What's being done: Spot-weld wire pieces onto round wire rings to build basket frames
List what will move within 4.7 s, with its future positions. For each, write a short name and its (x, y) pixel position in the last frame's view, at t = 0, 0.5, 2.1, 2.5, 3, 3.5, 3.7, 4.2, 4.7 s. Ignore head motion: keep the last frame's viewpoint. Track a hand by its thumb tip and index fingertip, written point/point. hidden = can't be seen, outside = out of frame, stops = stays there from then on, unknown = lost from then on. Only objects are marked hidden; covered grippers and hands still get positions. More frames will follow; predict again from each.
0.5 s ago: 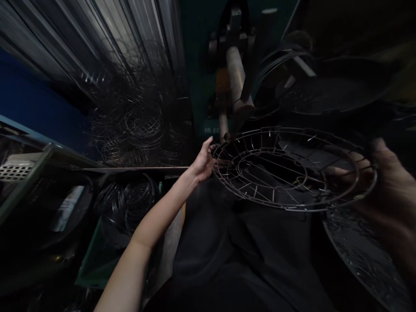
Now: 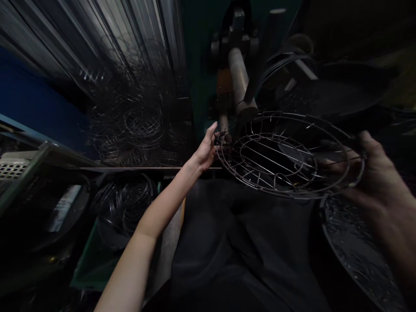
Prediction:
round wire basket frame with crossbars: (286, 156) (278, 161) (273, 157) (266, 164) (255, 193) (201, 208) (197, 212) (198, 213) (194, 216)
left hand: (214, 120)/(230, 130) (225, 131)/(226, 136) (208, 124)/(208, 124) (216, 130)/(210, 124) (211, 152)/(208, 146) (159, 197)/(149, 195) (157, 212)/(150, 210) (159, 214)/(152, 214) (154, 216)/(150, 213)

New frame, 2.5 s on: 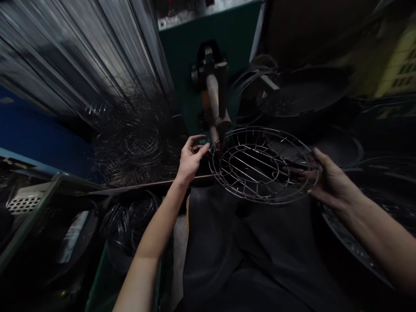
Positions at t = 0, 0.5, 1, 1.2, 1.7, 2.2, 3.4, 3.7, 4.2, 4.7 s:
round wire basket frame with crossbars: (263, 165) (258, 195) (208, 218) (205, 224) (206, 224) (203, 229) (207, 154) (201, 159) (203, 155) (202, 153)
left hand: (210, 140)/(204, 135) (209, 161)/(206, 156) (165, 212)/(155, 212) (165, 229)/(158, 228) (167, 230)/(160, 231) (162, 233)/(158, 231) (190, 143)/(183, 121) (180, 178)/(168, 164) (205, 174)/(189, 149) (201, 133)/(189, 123)
right hand: (310, 146)/(290, 152) (302, 194)/(292, 194) (239, 191)/(231, 202) (235, 197)/(229, 206) (241, 222)/(240, 221) (230, 213)/(236, 217) (224, 151)/(236, 151) (222, 151)/(232, 152) (220, 151)/(229, 153) (215, 149)/(223, 149)

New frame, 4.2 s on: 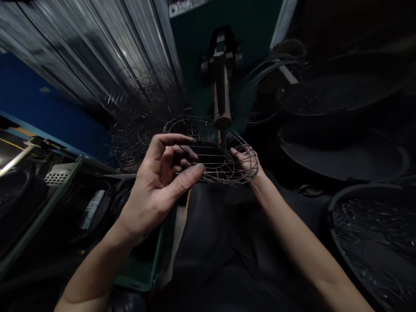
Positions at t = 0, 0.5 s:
left hand: (203, 171)/(191, 144) (203, 130)/(193, 118)

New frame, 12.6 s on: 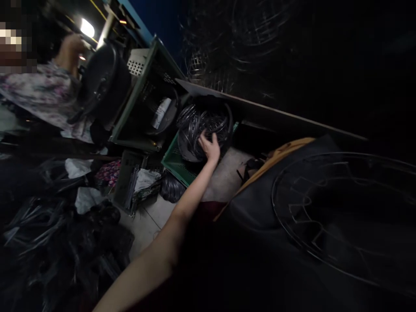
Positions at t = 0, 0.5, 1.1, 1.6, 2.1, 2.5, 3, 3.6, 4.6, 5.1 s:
round wire frame with U-shaped spokes: (354, 221) (354, 221) (354, 221) (300, 193) (290, 193) (295, 189) (302, 199) (300, 200) (299, 198) (293, 188)
wire ring with parallel bars: hidden hidden (333, 201) (314, 195) (299, 194) (307, 192) (319, 200) (315, 199) (310, 198) (305, 189)

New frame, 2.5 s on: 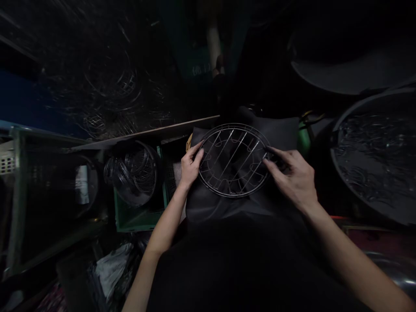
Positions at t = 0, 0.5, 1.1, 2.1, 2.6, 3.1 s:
round wire frame with U-shaped spokes: (233, 162) (240, 165) (240, 166) (239, 166) (233, 162) (228, 139)
wire ring with parallel bars: (234, 161) (241, 162) (240, 162) (239, 163) (234, 160) (230, 136)
right hand: (263, 159)/(263, 147) (275, 152)/(273, 140) (274, 144)/(268, 132) (271, 162)/(269, 145) (261, 170)/(267, 145) (251, 149)/(248, 124)

